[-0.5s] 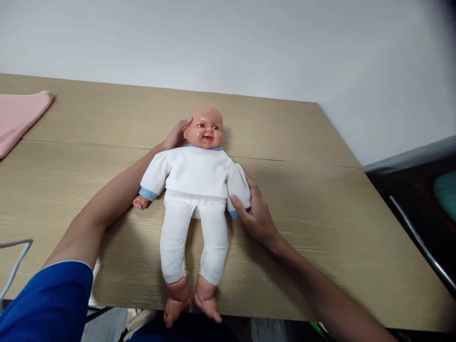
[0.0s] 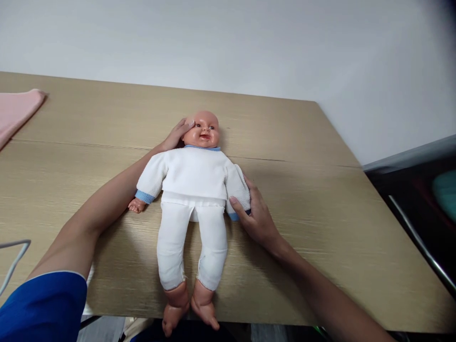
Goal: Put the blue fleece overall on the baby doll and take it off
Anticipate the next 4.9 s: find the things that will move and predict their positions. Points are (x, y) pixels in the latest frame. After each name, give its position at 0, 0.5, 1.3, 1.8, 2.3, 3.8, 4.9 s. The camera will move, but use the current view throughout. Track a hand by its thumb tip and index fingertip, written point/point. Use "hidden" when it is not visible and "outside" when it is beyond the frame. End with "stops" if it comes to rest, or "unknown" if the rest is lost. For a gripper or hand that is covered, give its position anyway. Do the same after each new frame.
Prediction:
baby doll in white outfit: (195, 189) (195, 189) (192, 200) stops
blue fleece overall: hidden hidden hidden hidden (220, 285) outside outside
right hand: (230, 199)/(239, 176) (230, 199)/(239, 176) (277, 190)/(279, 173) (249, 327)/(250, 315) (233, 295)/(224, 286) unknown

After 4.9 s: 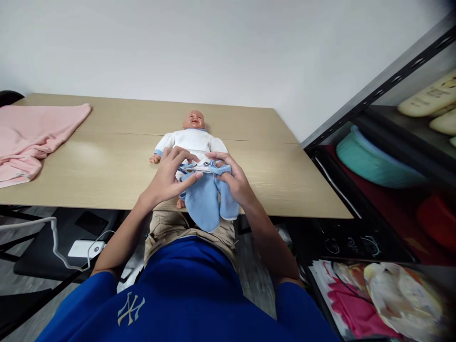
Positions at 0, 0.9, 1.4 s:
left hand: (202, 174)/(198, 165) (205, 174)/(199, 154) (204, 176)/(204, 181)
right hand: (215, 173)/(206, 155) (220, 156)/(225, 156) (222, 169)/(234, 172)

